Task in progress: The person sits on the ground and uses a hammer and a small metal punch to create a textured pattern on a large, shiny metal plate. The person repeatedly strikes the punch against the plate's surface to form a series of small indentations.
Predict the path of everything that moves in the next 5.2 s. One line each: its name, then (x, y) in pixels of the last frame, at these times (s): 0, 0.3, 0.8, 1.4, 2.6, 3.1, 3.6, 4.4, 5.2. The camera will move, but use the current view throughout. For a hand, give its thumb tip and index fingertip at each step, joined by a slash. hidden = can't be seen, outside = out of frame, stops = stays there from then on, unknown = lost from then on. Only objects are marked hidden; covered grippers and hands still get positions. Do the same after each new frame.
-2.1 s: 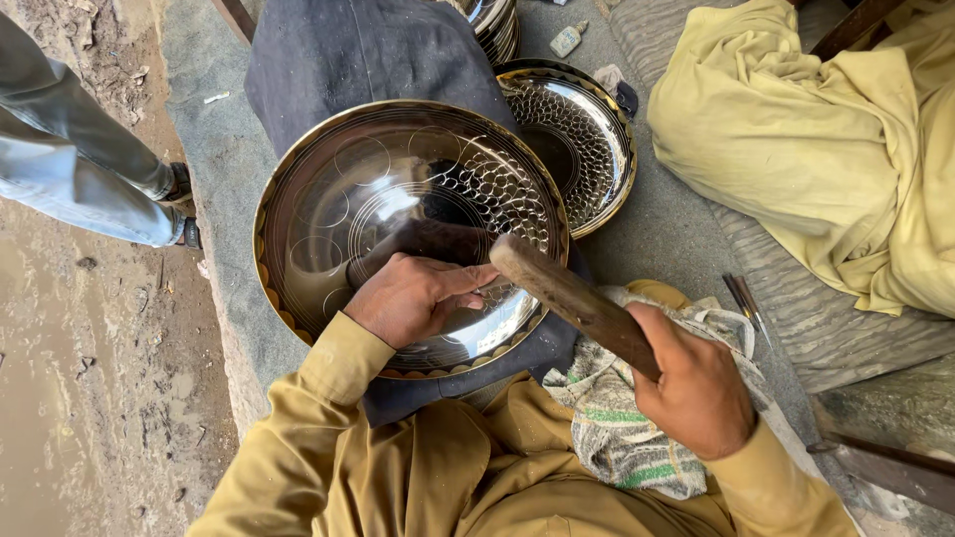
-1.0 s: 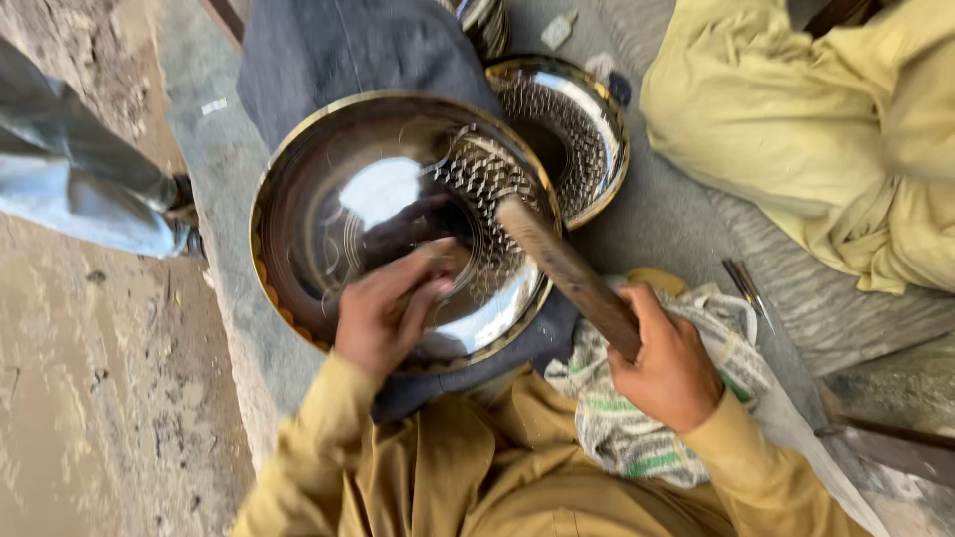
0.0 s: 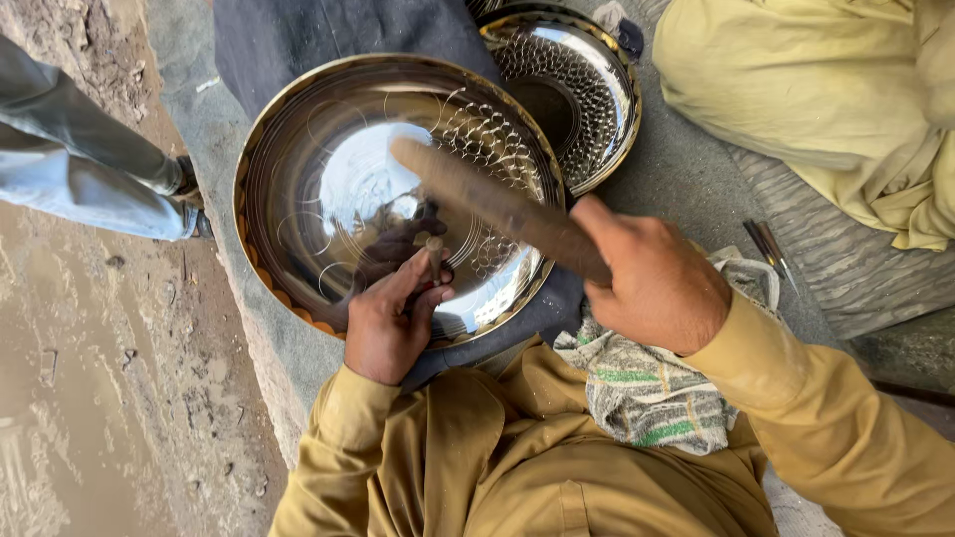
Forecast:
wooden stick mallet: (515, 216) (531, 257) (575, 253) (530, 185) (550, 243) (583, 248) (604, 276) (552, 275) (535, 219)
small metal punch: (434, 260) (452, 268) (471, 275) (376, 257) hidden hidden (474, 266) (468, 267) hidden
left hand: (443, 293)/(435, 248) (451, 297)/(451, 244) (458, 308)/(472, 261) (405, 298)/(383, 247) (432, 292)/(404, 298) (444, 288)/(422, 267) (469, 292)/(484, 248) (453, 290)/(464, 252) (427, 283)/(388, 275)
right hand: (597, 280)/(576, 238) (599, 301)/(586, 255) (592, 339)/(597, 296) (537, 266)/(561, 221) (541, 240)/(512, 211) (610, 258)/(568, 212) (601, 349)/(622, 313) (606, 326)/(612, 293) (497, 233)/(480, 199)

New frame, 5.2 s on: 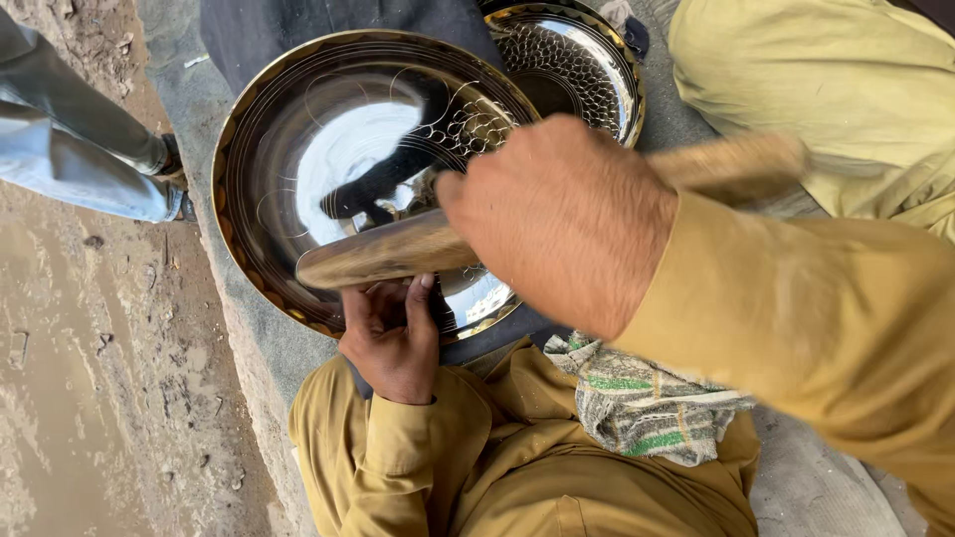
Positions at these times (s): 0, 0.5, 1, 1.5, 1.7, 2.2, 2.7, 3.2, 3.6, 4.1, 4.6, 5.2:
wooden stick mallet: (537, 215) (547, 188) (554, 236) (554, 275) (572, 274) (623, 268) (532, 262) (449, 218) (496, 188) (524, 205) (558, 244) (589, 295)
small metal punch: hidden hidden (429, 261) (468, 272) (482, 271) (482, 275) (424, 275) (372, 284) (385, 284) (399, 283) (455, 260) (490, 269)
left hand: (422, 278)/(381, 268) (424, 277)/(387, 265) (444, 279)/(427, 240) (460, 286)/(459, 259) (464, 290)/(479, 251) (467, 296)/(484, 256) (439, 287)/(433, 261) (423, 283)/(392, 276) (430, 281)/(395, 286) (435, 281)/(404, 291) (463, 287)/(456, 246) (468, 303)/(502, 269)
right hand: (497, 228)/(481, 192) (485, 218)/(474, 181) (627, 258)/(604, 215) (620, 316)/(619, 269) (612, 336)/(622, 293) (625, 329)/(641, 290) (611, 288)/(591, 242) (475, 228)/(476, 203) (492, 192)/(470, 150) (527, 213)/(508, 183) (645, 280)/(622, 238) (595, 366)/(617, 343)

